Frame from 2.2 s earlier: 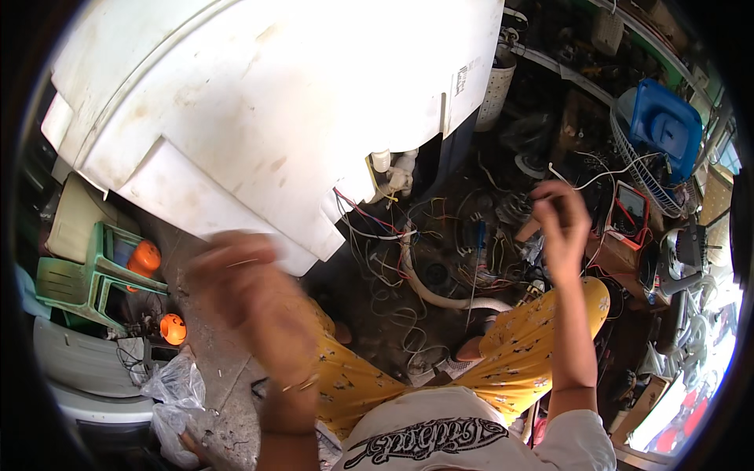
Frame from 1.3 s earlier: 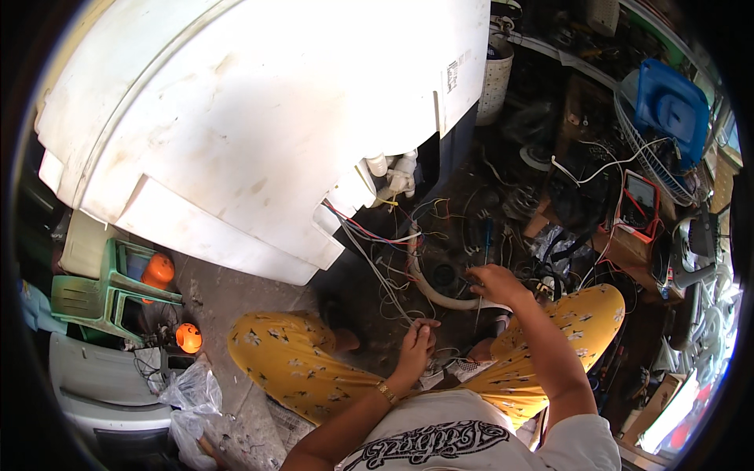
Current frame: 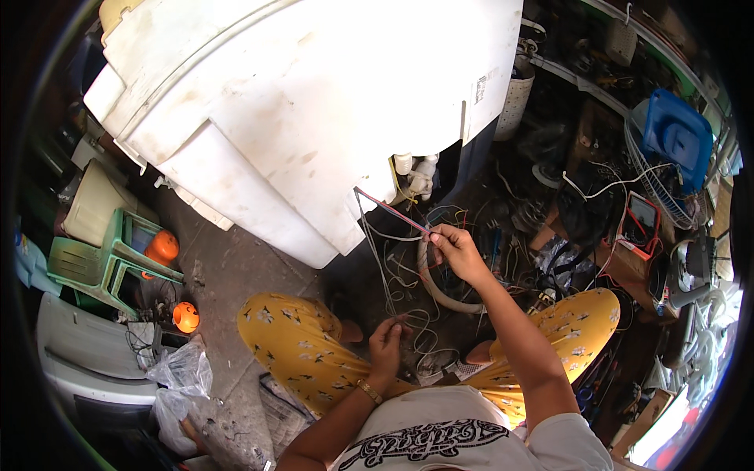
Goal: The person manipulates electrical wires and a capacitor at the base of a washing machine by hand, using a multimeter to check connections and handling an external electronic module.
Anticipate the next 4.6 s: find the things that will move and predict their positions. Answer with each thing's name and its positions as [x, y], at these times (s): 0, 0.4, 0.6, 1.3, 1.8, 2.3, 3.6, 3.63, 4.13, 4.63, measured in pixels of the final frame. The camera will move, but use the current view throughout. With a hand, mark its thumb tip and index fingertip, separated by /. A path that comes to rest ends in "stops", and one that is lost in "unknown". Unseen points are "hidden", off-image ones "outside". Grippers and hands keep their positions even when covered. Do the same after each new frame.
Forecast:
left hand: [399, 325]/[405, 317] [405, 328]/[408, 321] [399, 327]/[404, 324] [396, 286]/[400, 278] [403, 268]/[404, 264] [399, 279]/[399, 279] [379, 284]/[385, 278] [379, 286]/[384, 280] [398, 292]/[400, 286] [401, 293]/[404, 287]
right hand: [433, 234]/[426, 242] [436, 235]/[429, 237] [437, 236]/[430, 237] [434, 257]/[430, 256] [440, 263]/[436, 260] [439, 235]/[442, 224] [400, 224]/[395, 228] [407, 225]/[400, 230] [508, 242]/[499, 244] [513, 238]/[507, 232]

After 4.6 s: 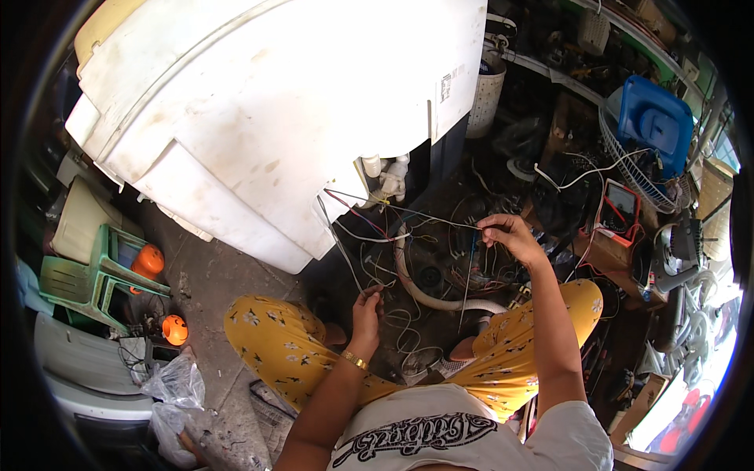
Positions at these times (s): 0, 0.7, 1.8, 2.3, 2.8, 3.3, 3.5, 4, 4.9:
left hand: [377, 293]/[381, 287] [369, 295]/[370, 288] [373, 294]/[378, 290] [376, 295]/[378, 289] [377, 302]/[380, 295] [360, 304]/[364, 298] [365, 305]/[369, 300] [363, 302]/[337, 307] [407, 307]/[398, 293]
right hand: [485, 233]/[479, 227] [494, 225]/[496, 221] [473, 156]/[472, 155] [465, 185]/[467, 181] [468, 252]/[467, 245] [461, 249]/[462, 244] [464, 247]/[466, 242] [457, 247]/[456, 244] [448, 224]/[448, 222]

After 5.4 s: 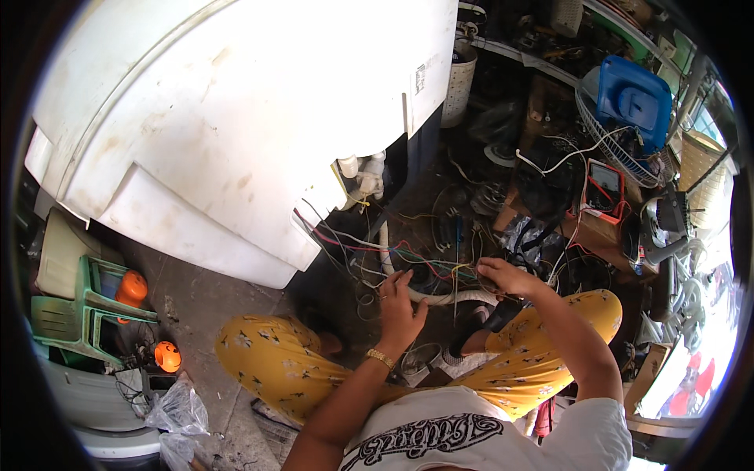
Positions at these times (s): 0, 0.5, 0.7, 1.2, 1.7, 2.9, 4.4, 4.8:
bundle of colored appliance wires: [383, 251] [371, 268] [367, 266] [367, 259] [367, 257] [371, 269] [378, 270] [391, 270]
dark cylindrical capacitor: [502, 316] [463, 346] [461, 347] [530, 363] [535, 385] [459, 344] hidden hidden
left hand: [428, 301]/[415, 271] [451, 308]/[456, 285] [444, 303]/[444, 297] [458, 294]/[458, 287] [461, 296]/[459, 289] [433, 314]/[438, 299] [376, 314]/[357, 295] [456, 313]/[455, 280]
right hand: [480, 266]/[477, 273] [472, 332]/[471, 313] [477, 346]/[476, 323] [507, 333]/[504, 321] [507, 353]/[504, 350] [447, 287]/[437, 287] [443, 318]/[452, 318] [455, 306]/[463, 302]

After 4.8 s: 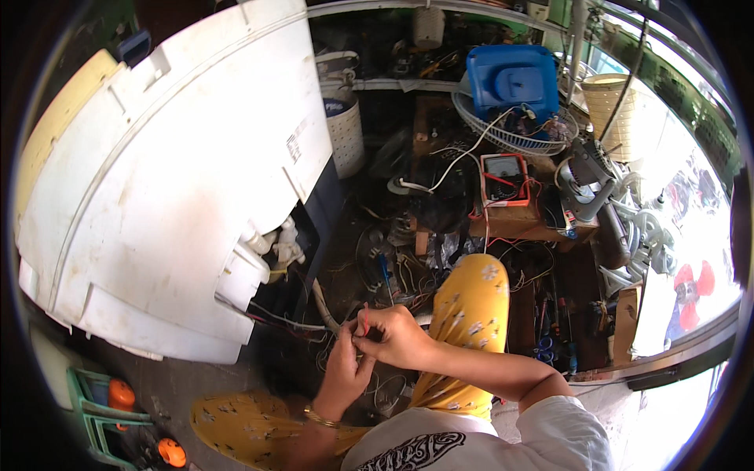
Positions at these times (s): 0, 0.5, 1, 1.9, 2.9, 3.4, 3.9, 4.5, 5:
bundle of colored appliance wires: [295, 326] [301, 317] [305, 315] [320, 307] [297, 309] [284, 321] stops
dark cylindrical capacitor: hidden hidden [418, 367] [415, 364] [398, 368] [424, 333] hidden hidden [409, 345]
red test probe: hidden hidden hidden [592, 250] [594, 227] [480, 286] [446, 231] [498, 238] [481, 294]
black test probe: hidden hidden hidden hidden hidden [466, 280] [436, 243] [461, 243] [440, 291]
left hand: [368, 346]/[355, 319] [402, 334]/[406, 333] [396, 326]/[394, 321] [388, 319]/[386, 318] [379, 304]/[390, 306] [431, 263]/[442, 266] [485, 301]/[479, 302] [434, 289]/[437, 287] [413, 282]/[419, 282]
right hand: [360, 341]/[366, 335] [503, 174]/[505, 168] [499, 180]/[498, 172] [585, 243]/[582, 241] [587, 235]/[587, 228] [486, 286]/[479, 276] [437, 253]/[433, 247] [475, 255]/[468, 241] [458, 302]/[455, 292]

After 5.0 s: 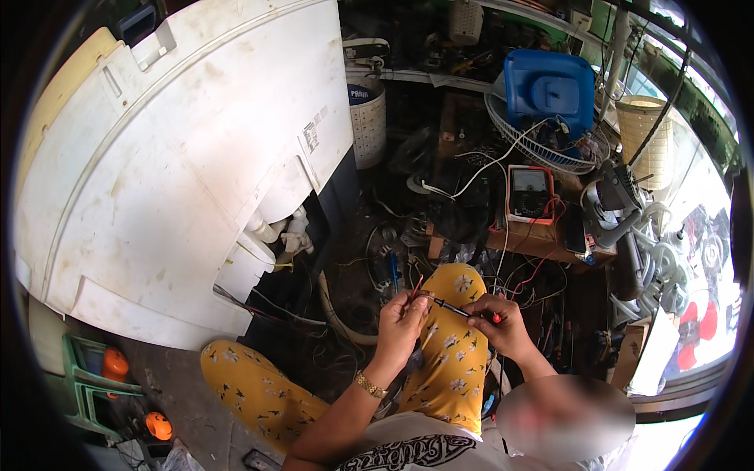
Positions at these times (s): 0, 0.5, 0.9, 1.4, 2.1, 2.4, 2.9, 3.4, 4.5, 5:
red test probe: [494, 318] [466, 302] [452, 308] [461, 294] [446, 303] [452, 309] [432, 299] [439, 301] [455, 290] [443, 296]
black test probe: [451, 309] [451, 323] [445, 318] [447, 318] [457, 303] [478, 288] [448, 295] [458, 294] [451, 308] [443, 304]
left hand: [425, 297]/[431, 297] [430, 307]/[430, 306] [433, 311]/[431, 309] [432, 306]/[433, 304] stops
right hand: [468, 323]/[467, 311] [464, 305]/[465, 299] [448, 306]/[446, 300] [454, 310]/[467, 290] [451, 311]/[456, 294] [464, 296]/[468, 276] [443, 301]/[439, 283] [447, 303]/[448, 290] [455, 296]/[461, 275] [442, 303]/[447, 291]

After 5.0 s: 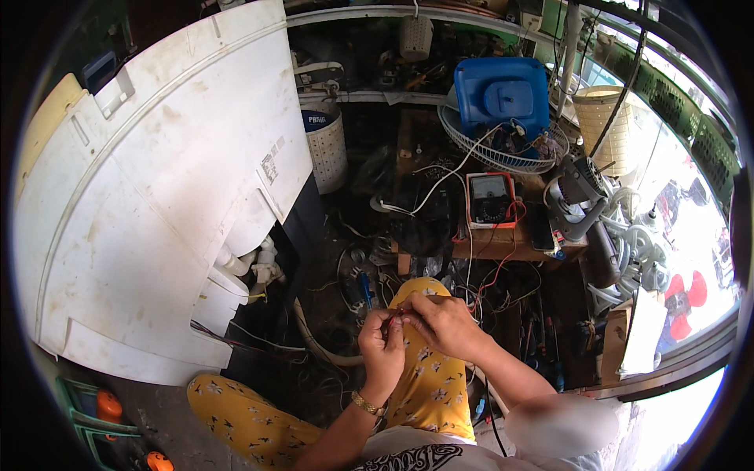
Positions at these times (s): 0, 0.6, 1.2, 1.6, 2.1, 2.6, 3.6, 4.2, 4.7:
left hand: [398, 318]/[399, 316] [373, 334]/[382, 330] [342, 390]/[339, 385] [334, 385]/[330, 380] [352, 393]/[355, 391] [358, 399]/[360, 399] [338, 397]/[344, 397] [359, 386]/[362, 386] [359, 391]/[365, 393]
right hand: [407, 318]/[410, 306] [486, 195]/[483, 191] [478, 163]/[483, 151] [379, 330]/[374, 316] [366, 393]/[361, 384] [369, 397]/[363, 387] [356, 343]/[350, 346] [375, 383]/[378, 381] [376, 393]/[376, 391]

